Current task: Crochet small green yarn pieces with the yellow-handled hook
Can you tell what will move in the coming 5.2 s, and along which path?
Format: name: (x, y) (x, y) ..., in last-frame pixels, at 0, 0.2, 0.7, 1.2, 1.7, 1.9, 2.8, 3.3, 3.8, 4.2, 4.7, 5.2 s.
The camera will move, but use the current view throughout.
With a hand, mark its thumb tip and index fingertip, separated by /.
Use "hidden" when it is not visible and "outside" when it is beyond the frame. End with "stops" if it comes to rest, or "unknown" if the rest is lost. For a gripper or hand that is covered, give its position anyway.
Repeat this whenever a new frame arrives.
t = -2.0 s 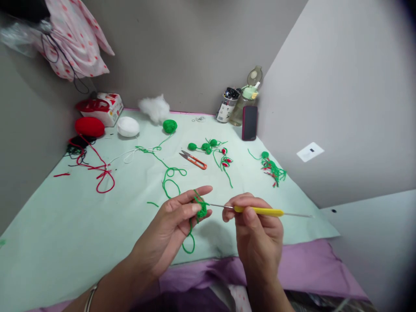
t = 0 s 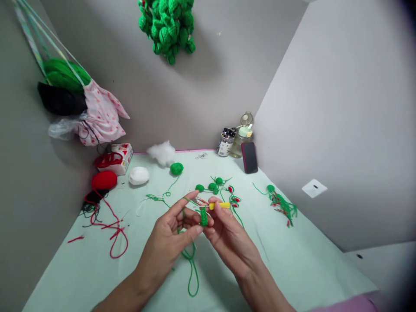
yellow-handled crochet hook: (220, 205) (213, 194) (207, 190) (209, 190) (211, 196) (213, 201) (214, 220) (218, 190) (222, 202) (222, 212) (212, 221) (208, 225)
small green crochet piece with trailing yarn: (204, 218) (196, 203) (194, 196) (197, 199) (192, 205) (190, 205) (193, 204) (193, 200) (191, 201) (192, 203) stops
left hand: (206, 223)/(199, 192) (198, 208)/(194, 185) (197, 198)/(193, 183) (195, 201)/(195, 190) (193, 195)/(193, 189) (193, 195)/(191, 188) (199, 201)/(196, 187) (192, 199)/(194, 188) (191, 202)/(192, 190) (191, 196)/(194, 189) (194, 199)/(194, 190) (195, 198)/(194, 187)
right hand: (217, 202)/(210, 201) (210, 190)/(202, 191) (204, 186)/(200, 188) (204, 186)/(200, 189) (200, 193)/(195, 193) (199, 200)/(191, 196) (201, 206)/(193, 195) (213, 189)/(205, 194) (209, 204)/(198, 200) (205, 206)/(195, 198) (200, 207)/(190, 199) (199, 209)/(191, 200)

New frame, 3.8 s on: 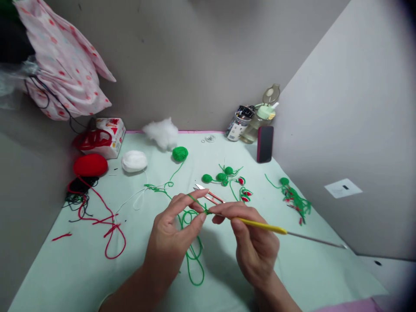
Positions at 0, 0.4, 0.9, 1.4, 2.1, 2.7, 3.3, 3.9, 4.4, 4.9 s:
yellow-handled crochet hook: (257, 224) (258, 238) (242, 250) (235, 254) (256, 239) (252, 204) (263, 256) (255, 207) (255, 211) (252, 246)
small green crochet piece with trailing yarn: (207, 211) (207, 212) (207, 212) (211, 214) (216, 218) (212, 217) (209, 214) stops
left hand: (205, 210)/(206, 193) (207, 206)/(208, 190) (212, 210)/(208, 192) (214, 209)/(208, 188) (218, 218)/(210, 188) (209, 214)/(209, 192) (206, 214)/(204, 192) (207, 211)/(205, 190) (205, 209)/(204, 190) (208, 207)/(209, 193)
right hand: (234, 219)/(220, 217) (226, 220)/(215, 213) (218, 220)/(208, 214) (217, 221)/(209, 214) (224, 217)/(217, 212) (242, 201)/(230, 207) (229, 234)/(216, 227) (242, 205)/(229, 208) (241, 208)/(229, 210) (223, 224)/(214, 215)

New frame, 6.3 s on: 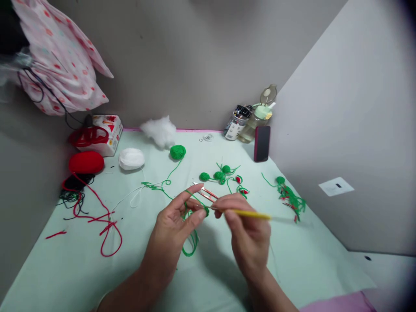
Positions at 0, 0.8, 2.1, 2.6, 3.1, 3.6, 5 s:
yellow-handled crochet hook: (248, 214) (254, 207) (254, 213) (258, 210) (253, 219) (253, 207) (241, 211)
left hand: (207, 205)/(201, 185) (205, 207)/(203, 187) (204, 202)/(207, 193) (207, 202)/(210, 194) (208, 206)/(206, 190) stops
right hand: (226, 208)/(215, 207) (238, 207)/(224, 207) (234, 208)/(223, 207) (237, 206)/(226, 203) (227, 209)/(220, 206) (237, 207)/(224, 207) (222, 211)/(215, 208)

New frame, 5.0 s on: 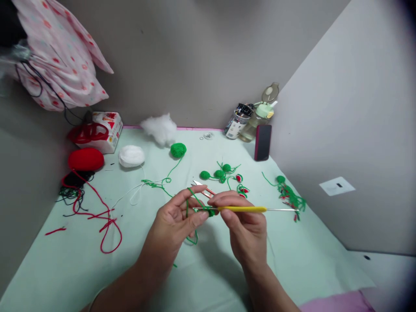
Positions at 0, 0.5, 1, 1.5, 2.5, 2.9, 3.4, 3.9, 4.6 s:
yellow-handled crochet hook: (242, 209) (247, 199) (255, 239) (255, 260) (255, 210) (247, 210) (252, 201) (256, 249) (250, 206)
left hand: (211, 210)/(206, 189) (209, 208)/(206, 187) (205, 206)/(200, 186) (206, 207)/(198, 188) (205, 204)/(203, 188) (211, 209)/(205, 185) (205, 205)/(203, 185) (205, 206)/(199, 184) (211, 211)/(210, 190)
right hand: (222, 208)/(216, 206) (237, 199)/(227, 203) (227, 224)/(212, 218) (220, 229)/(207, 219) (234, 207)/(224, 207) (227, 207)/(220, 206) (240, 200)/(228, 204) (226, 226)/(212, 219) (235, 204)/(225, 204)

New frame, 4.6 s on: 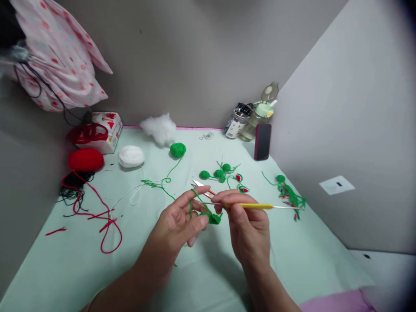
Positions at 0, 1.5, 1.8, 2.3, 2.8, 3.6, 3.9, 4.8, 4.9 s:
yellow-handled crochet hook: (249, 205) (258, 212) (245, 217) (251, 198) (266, 207) (289, 229) (253, 224) (251, 199) (255, 200)
small green crochet piece with trailing yarn: (214, 218) (204, 210) (211, 212) (228, 216) (231, 218) (232, 211) (220, 202) (218, 198) (219, 198)
left hand: (211, 211)/(210, 189) (208, 203)/(202, 205) (212, 209)/(208, 196) (163, 190)/(164, 191) (208, 186)/(186, 231) (226, 203)/(224, 185) (221, 198)/(213, 173) (219, 193)/(206, 167) (218, 193)/(206, 167)
right hand: (235, 204)/(224, 204) (236, 206)/(228, 206) (223, 211)/(215, 210) (243, 195)/(232, 200) (249, 204)/(238, 204) (251, 210)/(243, 207) (225, 203)/(223, 198) (230, 194)/(223, 191) (236, 193)/(225, 191)

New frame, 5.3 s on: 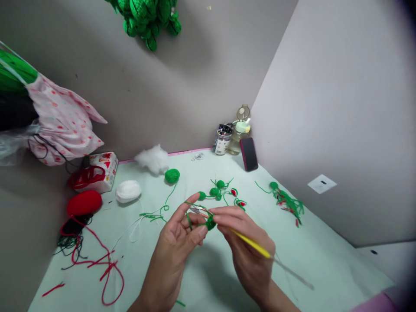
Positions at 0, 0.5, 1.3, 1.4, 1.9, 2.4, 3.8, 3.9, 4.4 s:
yellow-handled crochet hook: (250, 243) (243, 208) (237, 280) (229, 276) (252, 220) (240, 265) (247, 210) (248, 210) (263, 237)
small green crochet piece with trailing yarn: (210, 223) (210, 229) (208, 227) (206, 226) (211, 227) (205, 223) (214, 230) stops
left hand: (208, 221)/(197, 194) (206, 222)/(202, 199) (206, 223)/(194, 198) (205, 222)/(200, 202) (210, 224)/(206, 204) (210, 223)/(209, 208) (209, 221)/(208, 207) (209, 220)/(209, 207) (207, 223)/(204, 211)
right hand: (218, 224)/(213, 219) (232, 207)/(223, 219) (213, 240)/(199, 235) (212, 239)/(200, 234) (231, 219)/(220, 224) (218, 234)/(205, 229) (235, 210)/(225, 218) (236, 210)/(226, 220) (236, 231)/(221, 235)

